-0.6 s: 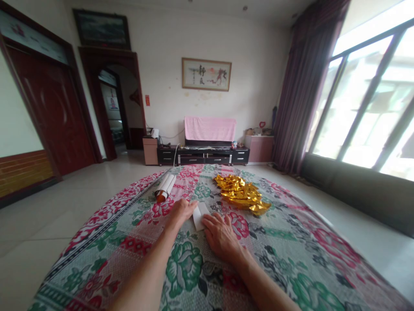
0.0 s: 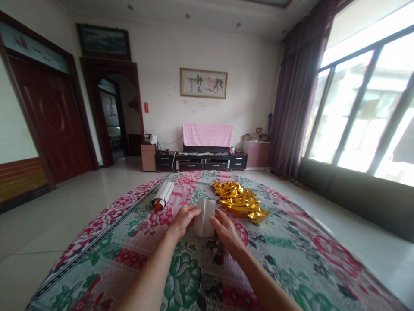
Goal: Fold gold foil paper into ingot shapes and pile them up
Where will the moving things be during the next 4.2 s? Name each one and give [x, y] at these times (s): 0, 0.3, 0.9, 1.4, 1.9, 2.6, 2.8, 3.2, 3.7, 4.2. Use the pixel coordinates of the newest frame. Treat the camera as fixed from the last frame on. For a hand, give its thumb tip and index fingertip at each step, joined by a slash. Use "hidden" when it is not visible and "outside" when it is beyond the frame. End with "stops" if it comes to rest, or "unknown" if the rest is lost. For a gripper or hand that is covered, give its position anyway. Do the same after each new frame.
left hand: [202, 210]/[200, 212] [200, 208]/[198, 210] [202, 208]/[202, 208] [204, 210]/[202, 200] [203, 208]/[202, 203] [203, 211]/[203, 208] [204, 211]/[204, 209] [206, 211]/[204, 210] [207, 212]/[207, 210] [209, 211]/[208, 209]
right hand: [210, 218]/[208, 211] [207, 215]/[203, 211] [204, 219]/[202, 215] [201, 219]/[200, 213] [202, 221]/[202, 213] [218, 205]/[207, 206] [214, 208]/[207, 206] [212, 211]/[207, 207] stops

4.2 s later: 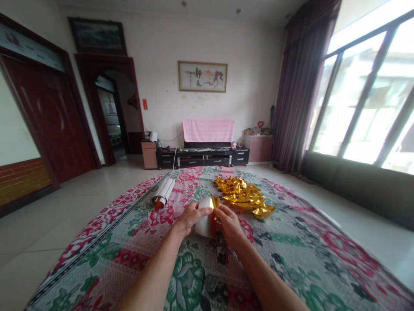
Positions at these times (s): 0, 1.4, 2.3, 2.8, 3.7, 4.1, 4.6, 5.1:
gold foil sheet with white backing: [207, 218] [206, 231] [205, 231] [208, 234] [210, 230] stops
left hand: [211, 209]/[211, 206] [203, 227]/[210, 216] [200, 233]/[201, 220] [205, 231]/[208, 230] [208, 236]/[207, 232] [205, 244]/[207, 232] [205, 247]/[207, 232] [204, 249]/[207, 233]
right hand: [214, 209]/[213, 208] [216, 215]/[214, 213] [213, 220]/[215, 222] [212, 221]/[214, 222] [212, 226]/[214, 222] [215, 224]/[213, 222] [218, 218]/[214, 222] [219, 217]/[214, 221]

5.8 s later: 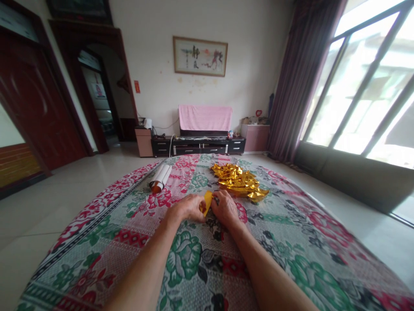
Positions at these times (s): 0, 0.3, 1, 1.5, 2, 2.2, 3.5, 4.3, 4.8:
gold foil sheet with white backing: [206, 204] [205, 199] [199, 203] stops
left hand: [204, 221]/[205, 210] [205, 217]/[206, 213] [200, 190]/[193, 194] [199, 192]/[201, 186] [197, 193]/[200, 186] [196, 192]/[199, 184] [198, 194]/[204, 194] stops
right hand: [215, 200]/[213, 196] [211, 198]/[206, 197] [207, 201]/[204, 201] [209, 201]/[203, 202] [203, 205]/[205, 205] [203, 205]/[204, 205] [203, 206]/[203, 202] [203, 206]/[204, 201] [204, 206]/[203, 197]

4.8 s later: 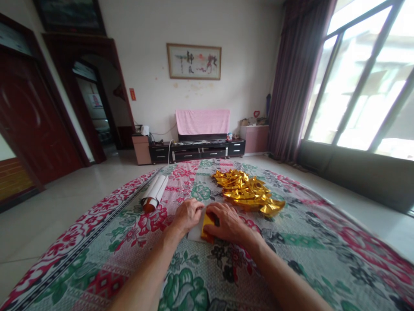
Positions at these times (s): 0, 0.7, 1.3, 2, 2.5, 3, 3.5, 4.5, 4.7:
right hand: [207, 228]/[206, 215] [207, 228]/[206, 213] [205, 229]/[206, 212] [208, 214]/[207, 212] stops

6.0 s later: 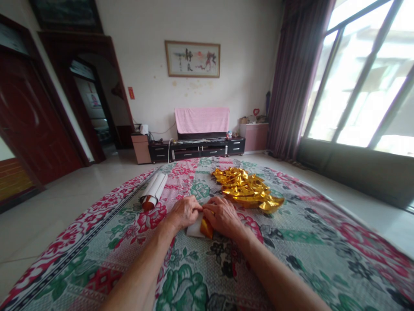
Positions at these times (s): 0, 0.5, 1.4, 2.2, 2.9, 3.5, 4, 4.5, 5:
left hand: [195, 210]/[205, 212] [194, 210]/[204, 212] [199, 205]/[200, 200] [191, 208]/[193, 202] [194, 210]/[198, 202] [190, 213]/[199, 209] [185, 226]/[198, 220] [183, 226]/[197, 220] [192, 226]/[196, 220]
right hand: [207, 210]/[203, 211] [206, 207]/[204, 211] [206, 207]/[203, 210] [206, 208]/[205, 213] [205, 208]/[203, 210] [199, 220]/[201, 212] stops

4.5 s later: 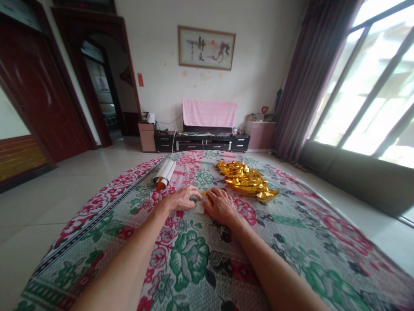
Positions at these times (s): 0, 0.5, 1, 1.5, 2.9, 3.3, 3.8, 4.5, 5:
left hand: [191, 204]/[202, 201] [198, 205]/[201, 201] [197, 205]/[204, 204] [188, 202]/[203, 202] [194, 208]/[203, 207] [197, 209]/[202, 209] [202, 208]/[204, 209] stops
right hand: [205, 201]/[206, 196] [205, 202]/[207, 195] [201, 213]/[201, 199] [211, 213]/[202, 202] [211, 207]/[205, 205] [209, 210]/[200, 201] [209, 212]/[204, 206] [209, 211]/[208, 209] [208, 212]/[207, 208]

